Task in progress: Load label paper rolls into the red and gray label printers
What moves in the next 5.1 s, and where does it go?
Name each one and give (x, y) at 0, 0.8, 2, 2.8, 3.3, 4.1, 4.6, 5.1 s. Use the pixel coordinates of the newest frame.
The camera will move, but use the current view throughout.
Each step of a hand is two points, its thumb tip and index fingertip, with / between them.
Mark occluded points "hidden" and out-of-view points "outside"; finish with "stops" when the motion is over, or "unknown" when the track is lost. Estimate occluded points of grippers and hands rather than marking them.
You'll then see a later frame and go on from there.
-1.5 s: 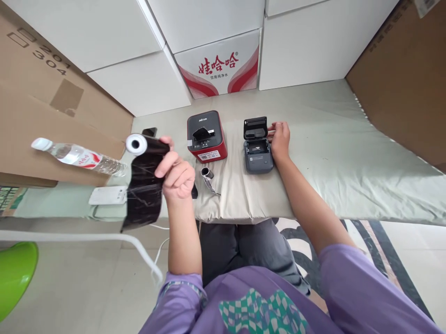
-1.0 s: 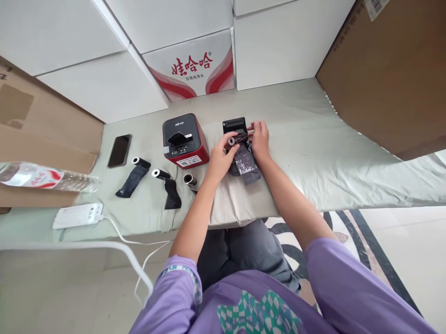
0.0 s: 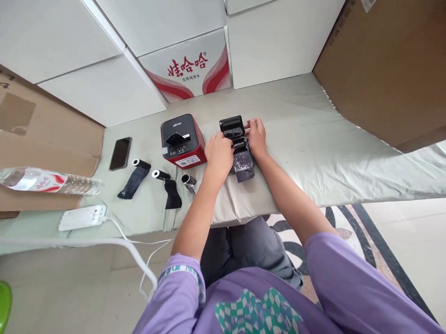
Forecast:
thin black paper roll: (188, 180) (188, 180) (188, 180) (188, 180) (188, 180) (188, 180) (178, 180) (140, 184)
left hand: (231, 147)/(232, 145) (253, 175)/(249, 154) (230, 148)/(223, 139) (230, 149)/(227, 141) (233, 150)/(227, 139) (233, 155)/(227, 142) (176, 178)/(176, 169) (147, 183)/(142, 175)
right hand: (252, 116)/(245, 123) (244, 116)/(238, 125) (243, 148)/(234, 132) (244, 146)/(237, 132) (244, 149)/(234, 133) (243, 145)/(234, 130) (241, 143)/(234, 130) (241, 142)/(234, 129)

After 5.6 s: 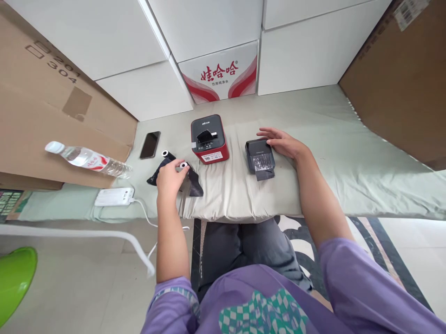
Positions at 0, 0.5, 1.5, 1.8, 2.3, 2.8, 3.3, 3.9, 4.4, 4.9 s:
paper roll with dark tail: (169, 155) (169, 155) (169, 155) (169, 155) hidden hidden hidden hidden (158, 106) (208, 132)
white paper roll with gray tail: hidden hidden hidden hidden hidden (179, 118) (185, 148) stops
left hand: (188, 167)/(184, 162) (176, 168)/(177, 161) (188, 152)/(195, 146) (189, 152)/(196, 147) unknown

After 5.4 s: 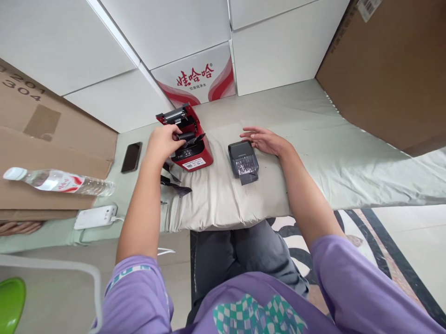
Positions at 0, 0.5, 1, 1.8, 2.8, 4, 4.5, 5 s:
left hand: (182, 143)/(183, 136) (183, 145)/(185, 138) (187, 133)/(189, 136) (190, 141)/(190, 141) (205, 134)/(201, 129) (222, 170)/(231, 157) (223, 170)/(231, 156) (233, 155)/(238, 137)
right hand: (250, 138)/(244, 130) (250, 138)/(244, 130) (250, 138)/(244, 130) (249, 138)/(244, 131) (249, 139)/(245, 131) (252, 129)/(245, 132) (258, 125)/(255, 125) (265, 120)/(260, 126)

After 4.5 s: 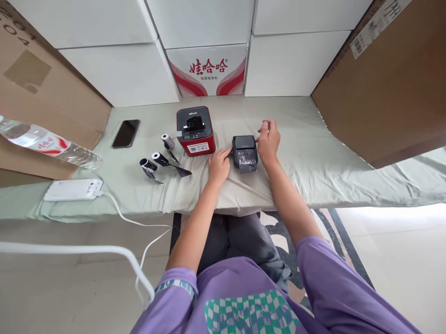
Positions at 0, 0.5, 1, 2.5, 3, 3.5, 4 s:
paper roll with long black tail: hidden hidden (244, 145) (153, 149) (159, 166) (162, 176) (162, 176)
thin black paper roll: (148, 164) (148, 164) (148, 164) (148, 164) (148, 164) (133, 153) (227, 115)
left hand: (225, 160)/(233, 148) (237, 146)/(243, 131) (234, 133)/(235, 126) unknown
right hand: (266, 121)/(260, 122) (273, 117)/(265, 124) (269, 118)/(262, 125) (158, 153)/(151, 147) (157, 169)/(154, 171) (136, 157)/(125, 157) (217, 118)/(223, 107)

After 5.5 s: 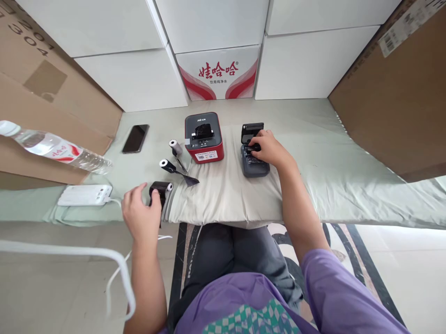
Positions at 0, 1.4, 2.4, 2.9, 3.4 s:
paper roll with long black tail: (161, 188) (145, 179) stops
left hand: (157, 191)/(150, 184) (243, 136)/(241, 131) (253, 155)/(248, 136) (255, 145)/(252, 134) (252, 149)/(252, 137)
right hand: (253, 152)/(248, 148) (272, 117)/(267, 130) (257, 150)/(254, 144) (198, 138)/(192, 137) (188, 147)/(184, 150)

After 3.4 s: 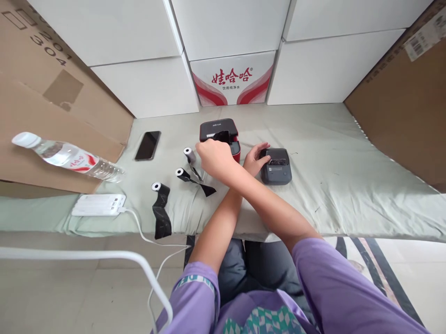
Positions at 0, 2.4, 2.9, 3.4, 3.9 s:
paper roll with dark tail: hidden (165, 144) (173, 181) (173, 188) (173, 188)
paper roll with black tail: (183, 174) (183, 174) (183, 174) (185, 175) (279, 130)
right hand: (205, 156)/(200, 158) (157, 147)/(167, 142) (166, 186)/(168, 187) (184, 172)/(178, 173) (276, 130)/(275, 128)

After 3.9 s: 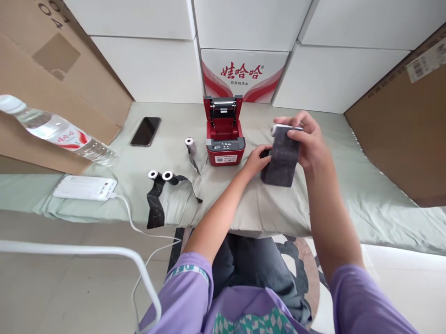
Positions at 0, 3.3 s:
right hand: (284, 130)/(282, 129) (262, 123)/(258, 113)

